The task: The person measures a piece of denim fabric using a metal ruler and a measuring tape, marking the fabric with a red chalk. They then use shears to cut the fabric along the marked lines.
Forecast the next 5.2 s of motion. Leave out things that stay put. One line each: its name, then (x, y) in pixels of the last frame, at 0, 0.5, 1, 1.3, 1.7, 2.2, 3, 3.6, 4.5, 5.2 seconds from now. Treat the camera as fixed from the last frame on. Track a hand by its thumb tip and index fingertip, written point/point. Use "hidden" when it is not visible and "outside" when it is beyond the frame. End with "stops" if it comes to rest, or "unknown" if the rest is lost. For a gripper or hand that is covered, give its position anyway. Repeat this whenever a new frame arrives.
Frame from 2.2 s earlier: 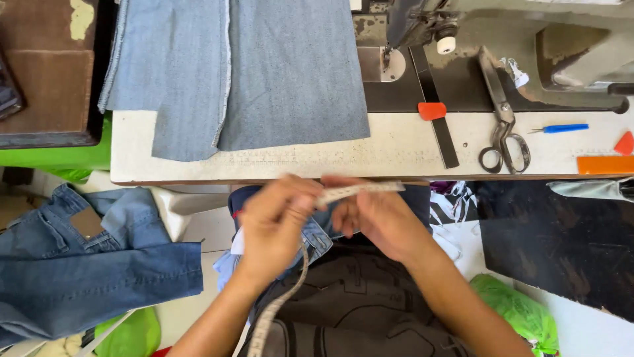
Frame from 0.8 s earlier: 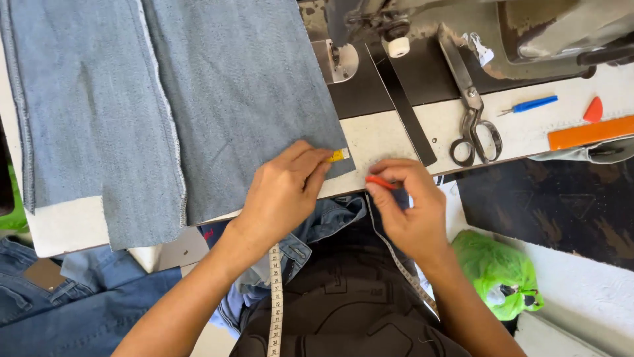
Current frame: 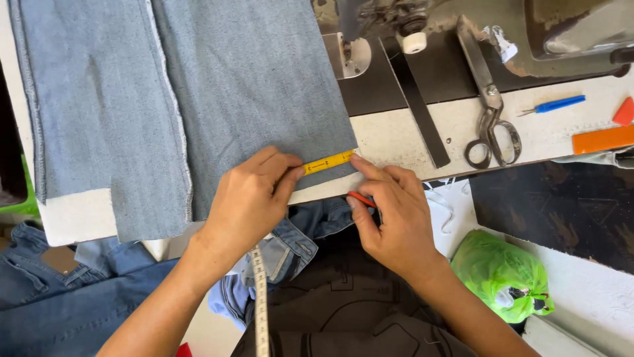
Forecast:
light blue denim fabric panel: (183, 104) (183, 104) (183, 104) (183, 104) (183, 104) (183, 104) (183, 104) (183, 104) (183, 104) (150, 111)
yellow and white measuring tape: (315, 167) (307, 166) (307, 164) (299, 166) (296, 164) (315, 128) (289, 119) (290, 117) (284, 71) (267, 113)
red tailor's chalk: (361, 199) (389, 170) (360, 161) (310, 158) (303, 157) (306, 166) (357, 161) (326, 116) (282, 111) (321, 201)
left hand: (298, 168)/(301, 166) (287, 169)/(289, 172) (288, 168)/(288, 171) (285, 168)/(283, 174) (282, 166)/(279, 175) (298, 129)/(290, 136) (268, 120)/(262, 126) (271, 119)/(263, 123) (267, 83)/(259, 88) (250, 128)/(245, 128)
right hand: (350, 195)/(358, 198) (388, 174)/(393, 174) (364, 169)/(359, 166) (323, 160)/(324, 168) (320, 160)/(323, 172) (316, 177)/(331, 185) (359, 170)/(359, 175) (332, 129)/(334, 136) (297, 120)/(311, 136) (327, 196)/(338, 197)

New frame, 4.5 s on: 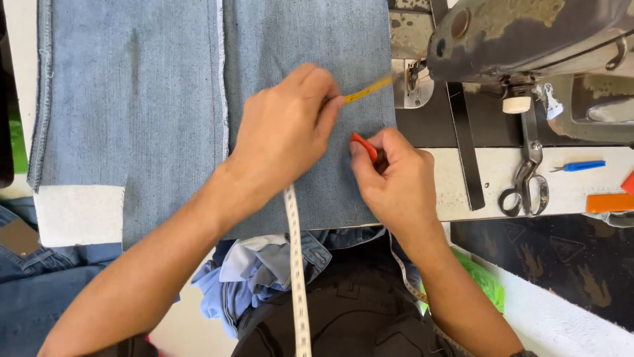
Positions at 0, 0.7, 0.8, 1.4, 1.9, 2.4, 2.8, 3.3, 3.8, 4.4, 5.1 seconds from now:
light blue denim fabric panel: (208, 114) (213, 124) (231, 127) (245, 138) stops
yellow and white measuring tape: (355, 96) (330, 138) (306, 166) (359, 241) (388, 208) (391, 235) (394, 242) (400, 238) (423, 257) (411, 235) (410, 218)
red tailor's chalk: (364, 147) (395, 235) (401, 228) (364, 303) (382, 294) (390, 275) (394, 280) (394, 285) (424, 286) (405, 257) (409, 246)
left hand: (333, 104)/(323, 108) (310, 151)/(303, 149) (288, 172)/(282, 170) (349, 246)/(348, 241) (384, 221)/(372, 209) (383, 245)/(385, 235) (384, 252)/(384, 240) (390, 246)/(385, 243) (406, 244)/(406, 235) (411, 215)/(413, 202) (416, 218)/(407, 192)
right hand: (356, 147)/(368, 166) (386, 236)/(394, 237) (391, 225)/(398, 230) (359, 302)/(356, 306) (381, 297)/(375, 297) (390, 276)/(386, 283) (394, 280)/(389, 285) (393, 286)/(388, 288) (428, 281)/(428, 288) (403, 263)/(400, 262) (405, 247)/(399, 250)

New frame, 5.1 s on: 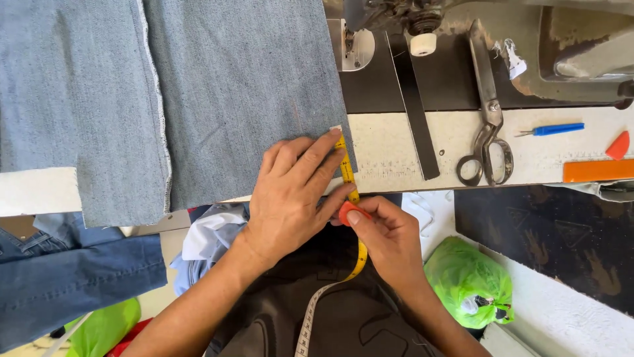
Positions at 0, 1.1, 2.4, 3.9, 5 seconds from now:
yellow and white measuring tape: (350, 181) (351, 181) (316, 190) (317, 189) (303, 181)
red tailor's chalk: (352, 212) (342, 123) (372, 164) (308, 133) (380, 201)
left hand: (355, 181)/(341, 152) (355, 179)/(342, 149) (317, 192)/(308, 164) (312, 189)/(302, 161) (299, 150)/(288, 120)
right hand: (346, 213)/(343, 217) (343, 114)/(331, 111) (368, 168)/(362, 161) (305, 124)/(293, 126) (375, 216)/(375, 203)

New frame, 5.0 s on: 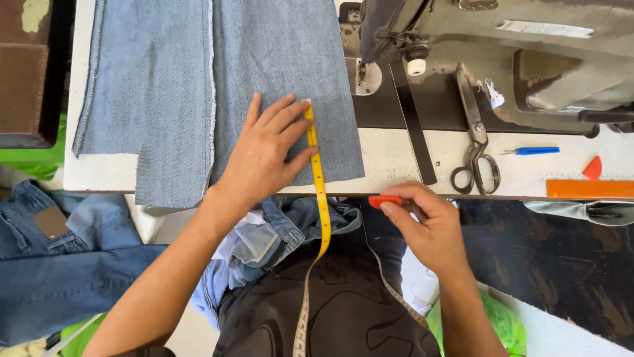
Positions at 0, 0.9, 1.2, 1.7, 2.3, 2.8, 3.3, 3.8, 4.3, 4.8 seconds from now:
light blue denim fabric panel: (218, 94) (228, 83) (236, 77) (202, 86) (189, 88) (189, 88) (223, 81) (180, 115) (187, 116) (187, 116)
yellow and white measuring tape: (319, 178) (202, 283) stops
red tailor's chalk: (384, 200) (441, 142) stops
large metal shears: (477, 134) (477, 134) (483, 144) (506, 167) (339, 215) (348, 211) (374, 236) (347, 235) (347, 228) (346, 225)
left hand: (318, 150)/(311, 125) (260, 97)/(238, 51) (233, 78)/(220, 34) (236, 176)/(212, 153) (235, 176)/(210, 148) (239, 176)/(212, 147) (228, 104)/(215, 54) (261, 154)/(238, 101) (280, 158)/(258, 100) (280, 158)/(259, 99)
right hand: (380, 205)/(380, 194) (451, 142)/(455, 123) (477, 180)/(492, 154) (507, 195)/(519, 204) (343, 258)/(359, 248) (352, 258)/(368, 241) (385, 262)/(380, 279) (344, 273)/(352, 280) (331, 271)/(349, 269) (333, 265)/(358, 274)

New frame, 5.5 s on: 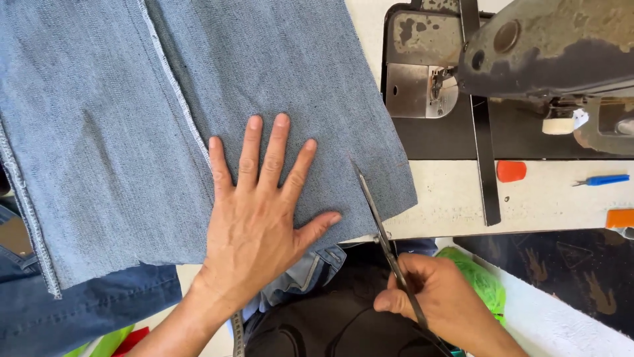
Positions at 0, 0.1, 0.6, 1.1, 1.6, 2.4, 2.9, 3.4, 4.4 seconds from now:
light blue denim fabric panel: (193, 129) (193, 129) (193, 129) (193, 129) (202, 109) (189, 130) (184, 126) stops
large metal shears: (386, 246) (385, 245) (384, 242) (383, 241) (426, 273) (397, 210) (396, 204) (387, 203) (376, 215)
left hand: (342, 218)/(314, 139) (342, 218)/(314, 139) (342, 219)/(313, 139) (343, 220)/(314, 140) (236, 223)/(227, 127) (297, 230)/(230, 165) (296, 231)/(233, 164) (297, 233)/(233, 163) (305, 246)/(238, 177)
right hand: (371, 299)/(401, 301) (367, 292)/(397, 296) (363, 286)/(394, 297) (361, 281)/(395, 294) (430, 322)/(455, 330) (425, 274)/(447, 234) (421, 263)/(451, 223) (410, 263)/(439, 220) (395, 270)/(444, 240)

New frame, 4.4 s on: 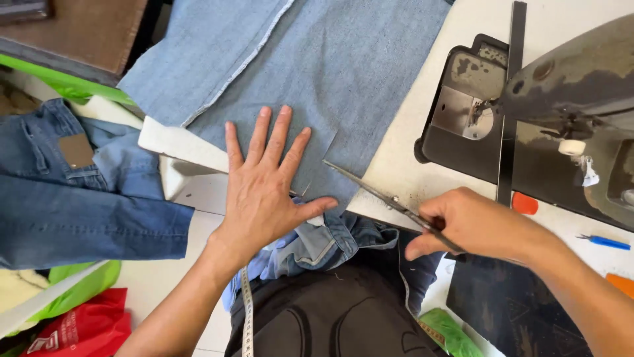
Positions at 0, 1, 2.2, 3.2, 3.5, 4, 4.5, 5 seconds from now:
large metal shears: (398, 206) (469, 221) (446, 173) (446, 173) (446, 173) (449, 182) (463, 228) (414, 213)
small denim offcut: (332, 186) (353, 151) (347, 156) (346, 158) (354, 153) (339, 165) (332, 156) (327, 156)
left hand: (338, 204)/(308, 129) (360, 163)/(366, 123) (334, 162)/(345, 130) (326, 163)/(341, 132) (329, 165)/(341, 136) (350, 208)/(344, 182) (346, 204)/(342, 175) (345, 202)/(343, 172)
right hand: (404, 256)/(455, 235) (463, 262)/(498, 275) (361, 159)/(376, 180) (348, 165)/(366, 179) (380, 180)/(397, 169) (456, 236)/(466, 198) (470, 263)/(480, 278) (434, 271)/(450, 259)

